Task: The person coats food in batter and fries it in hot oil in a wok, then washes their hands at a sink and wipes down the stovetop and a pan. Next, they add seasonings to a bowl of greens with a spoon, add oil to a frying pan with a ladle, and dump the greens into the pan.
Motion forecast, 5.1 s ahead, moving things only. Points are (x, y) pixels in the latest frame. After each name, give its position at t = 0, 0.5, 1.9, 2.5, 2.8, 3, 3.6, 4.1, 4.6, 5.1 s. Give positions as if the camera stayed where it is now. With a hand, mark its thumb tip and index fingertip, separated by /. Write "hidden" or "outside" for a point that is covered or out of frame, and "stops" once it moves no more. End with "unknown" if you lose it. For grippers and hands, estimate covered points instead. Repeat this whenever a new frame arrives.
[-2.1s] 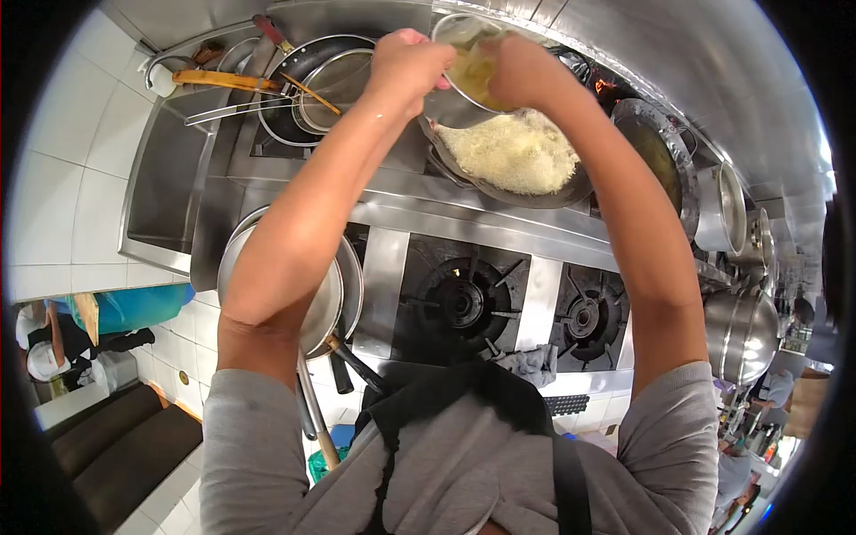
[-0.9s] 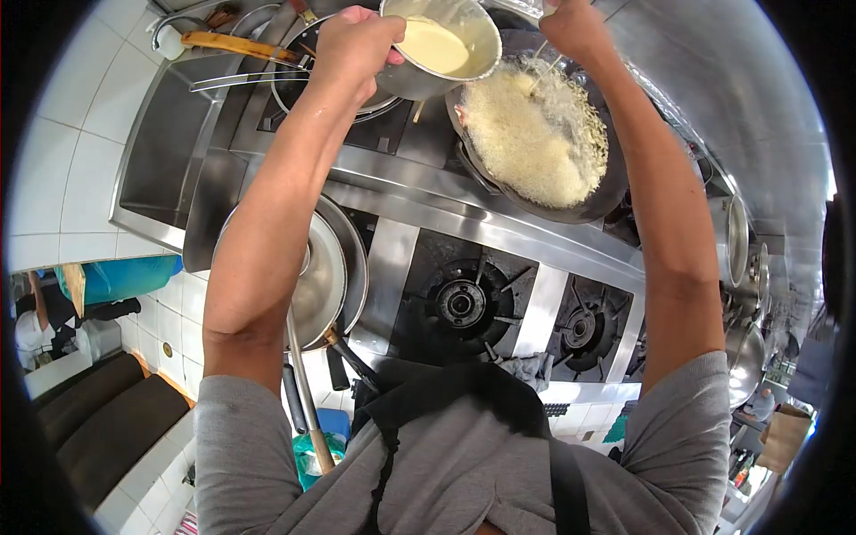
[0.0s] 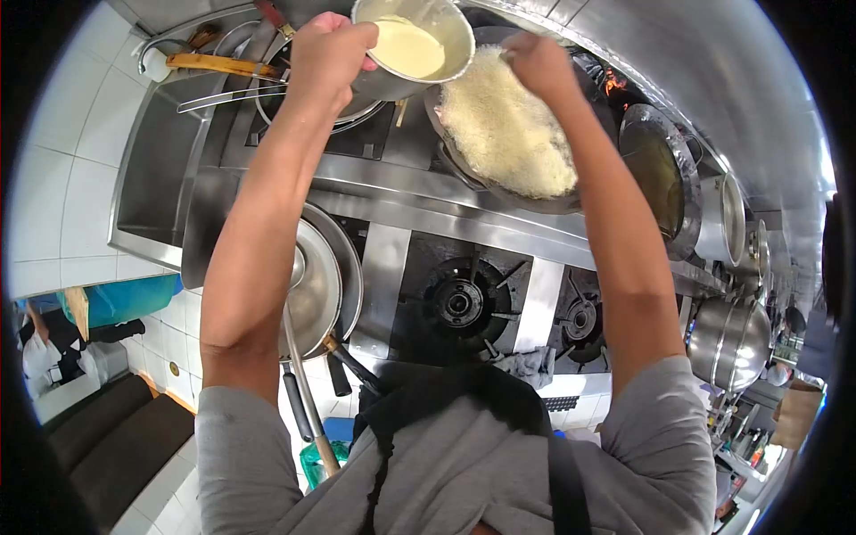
steel bowl of batter: (412, 45) (464, 59) (487, 441) (417, 495) (392, 504) hidden hidden hidden hidden hidden
left hand: (374, 34)/(359, 34) (438, 43)/(426, 40) (450, 456)/(440, 454) (429, 501)/(428, 504) (406, 508)/(407, 509) (403, 508)/(401, 505) (272, 504)/(273, 507) (160, 389)/(163, 380) (128, 267)/(137, 262) (135, 177)/(143, 176)
right hand: (505, 56)/(505, 42) (493, 56)/(485, 45) (621, 93)/(609, 80) outside outside outside (247, 532)/outside (109, 377)/(119, 395) (89, 232)/(88, 252) (156, 162)/(146, 175)

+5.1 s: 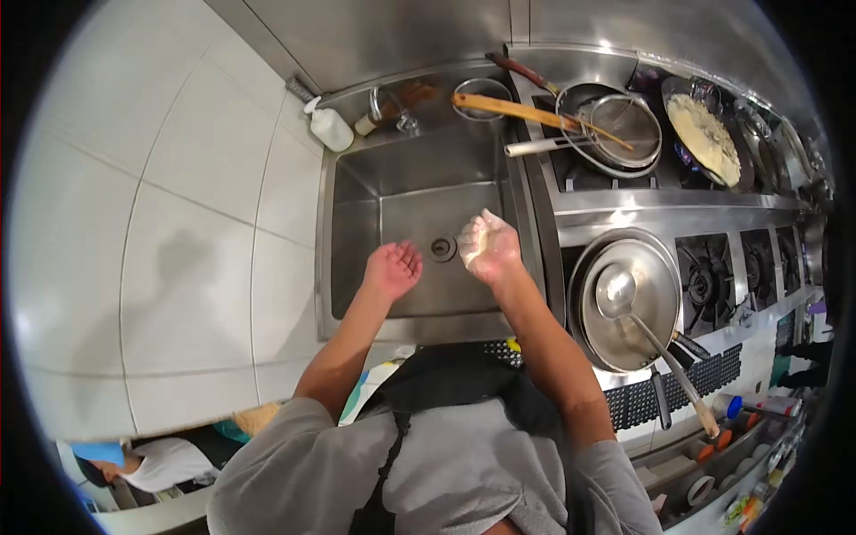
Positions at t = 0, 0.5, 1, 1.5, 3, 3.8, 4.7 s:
left hand: (395, 245)/(408, 242) (404, 134)/(411, 137) (391, 120)/(391, 123) (397, 181)/(408, 189) (399, 152)/(402, 149) (415, 158)/(421, 135) (652, 400)/(640, 409)
right hand: (484, 211)/(484, 224) (462, 173)/(451, 180) (397, 155)/(399, 160) (403, 167)/(403, 169) (405, 150)/(399, 154) (540, 405)/(548, 404) (586, 506)/(583, 506)

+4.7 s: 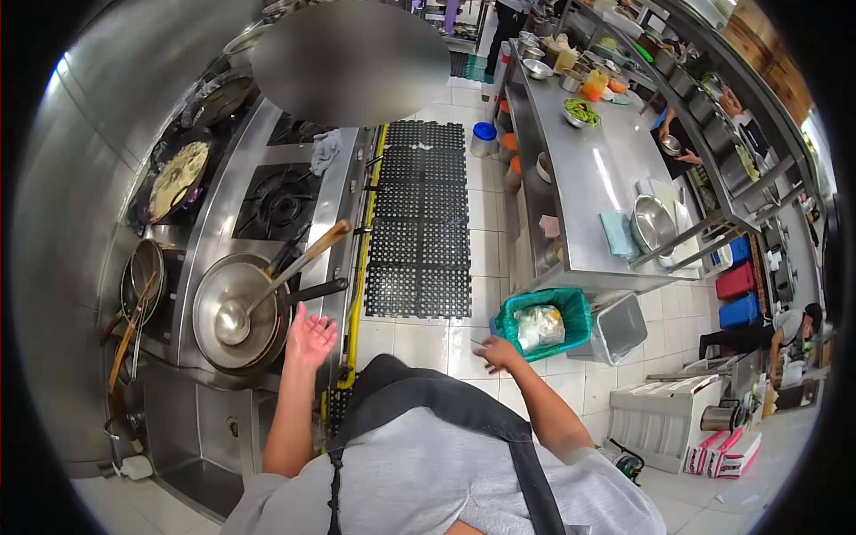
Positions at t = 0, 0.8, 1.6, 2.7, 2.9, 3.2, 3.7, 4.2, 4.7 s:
grey cleaning cloth: (325, 150) (325, 150) (316, 150) (308, 147) (281, 147) (310, 159) (246, 137) (217, 244) (313, 222)
left hand: (304, 307)/(320, 316) (378, 346)/(387, 351) (429, 290)/(431, 299) (438, 323)/(446, 330) (406, 288)/(413, 297) (392, 283)/(400, 290) (434, 297)/(436, 301) (390, 289)/(398, 294) (322, 290)/(321, 268)
right hand: (473, 352)/(482, 350) (512, 243)/(512, 244) (320, 140)/(310, 141) (325, 144)/(320, 144) (292, 147)/(289, 146) (323, 157)/(316, 158) (247, 136)/(248, 132) (230, 241)/(223, 247) (334, 216)/(325, 222)

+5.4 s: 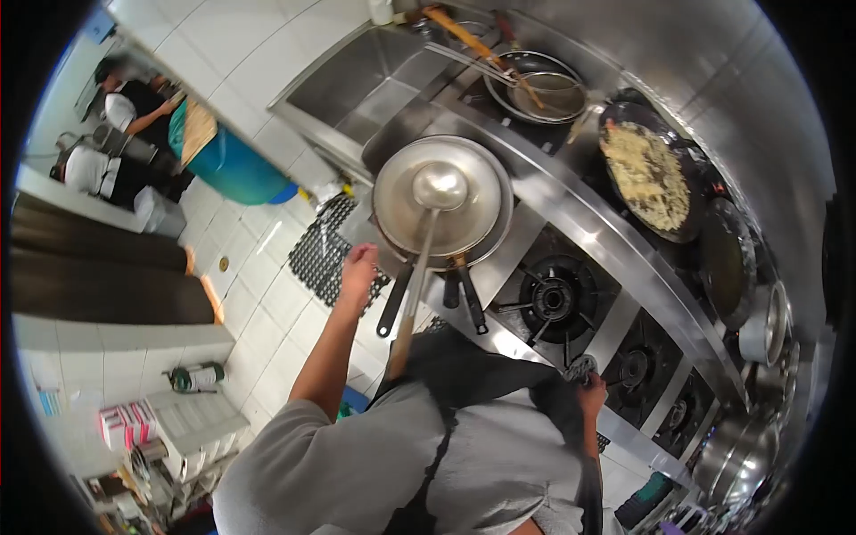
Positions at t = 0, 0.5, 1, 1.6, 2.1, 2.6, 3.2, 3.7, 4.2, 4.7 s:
mesh strainer with wire handle: (551, 95) (551, 95) (551, 95) (551, 95) (551, 95) (545, 97) (659, 130) (653, 160) stops
wooden chopstick: (528, 90) (528, 90) (519, 67) (593, 122) (646, 177) (646, 177) (646, 177) hidden hidden hidden
left hand: (373, 248)/(375, 249) (466, 114)/(464, 114) (543, 96)/(532, 90) (657, 166)/(654, 163) (580, 65)/(572, 59) (467, 77)/(466, 70) (596, 96)/(587, 87) (588, 106)/(598, 102) (583, 106)/(594, 89) (458, 178)/(444, 180)
right hand: (582, 386)/(591, 375) (592, 395)/(613, 384) (541, 491)/(545, 486) (567, 445)/(563, 444) (551, 456)/(547, 456) (571, 450)/(568, 452) (560, 449)/(555, 447) (528, 468)/(525, 466) (558, 453)/(553, 451) (537, 453)/(533, 454)

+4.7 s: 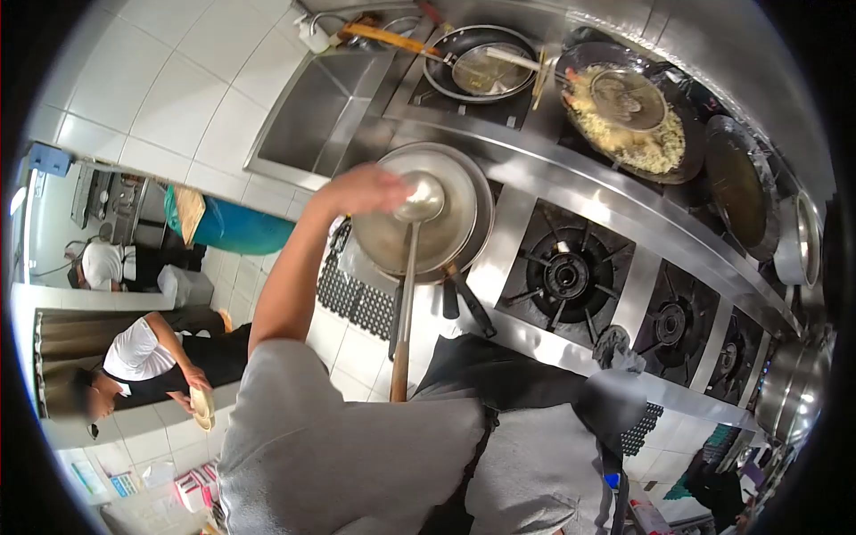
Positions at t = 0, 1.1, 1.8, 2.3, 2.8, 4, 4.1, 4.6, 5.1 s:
steel frying pan with black handle: (416, 217) (416, 217) (416, 217) (416, 217) (411, 219) (427, 135) (468, 175) (684, 328) (693, 335)
steel ladle with wooden handle: (409, 274) (419, 287) (311, 219) (301, 203) (294, 215) (321, 265) (352, 289) (414, 278) (415, 279)
dark frying pan with worn handle: (481, 227) (444, 266) (434, 269) (421, 234) stops
left hand: (409, 197)/(401, 200) (439, 332)/(441, 311) (320, 269)/(319, 253) (311, 232)/(311, 224) (304, 246)/(305, 236) (329, 343)/(329, 313) (358, 364)/(362, 335) (403, 329)/(400, 315) (610, 383)/(623, 359)
right hand: (586, 433)/(582, 435) (464, 303)/(465, 300) (459, 309)/(464, 307) (440, 310)/(458, 290) (407, 311)/(414, 311) (460, 273)/(465, 268) (502, 326)/(507, 319) (633, 431)/(635, 428) (648, 413)/(642, 408)

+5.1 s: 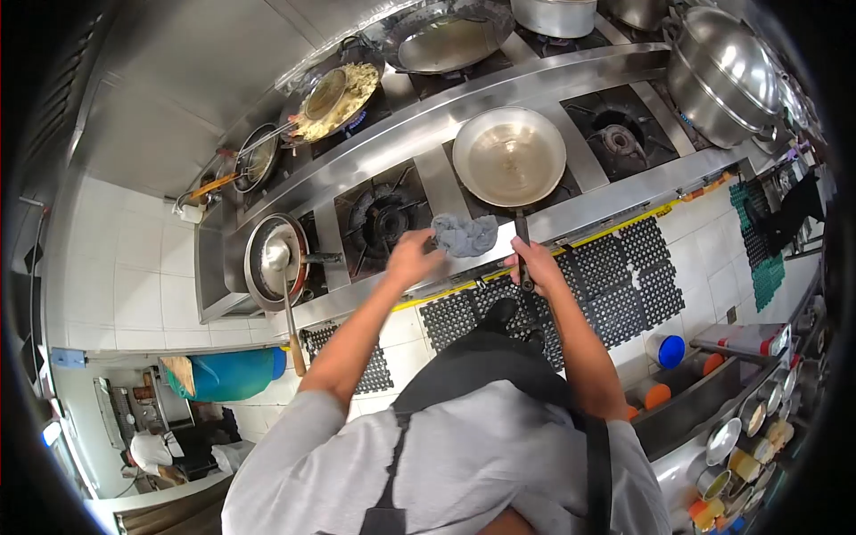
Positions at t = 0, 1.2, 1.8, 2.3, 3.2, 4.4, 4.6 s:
grey cleaning cloth: (464, 235) hidden hidden hidden (338, 293) hidden hidden
left hand: (440, 254)/(432, 230) (494, 257)/(504, 273) (506, 279)/(506, 289) (503, 248)/(506, 253) (456, 305)/(458, 304) (519, 293)/(514, 294) (521, 294)/(515, 292)
right hand: (512, 244)/(512, 248) (561, 289)/(567, 294) unknown

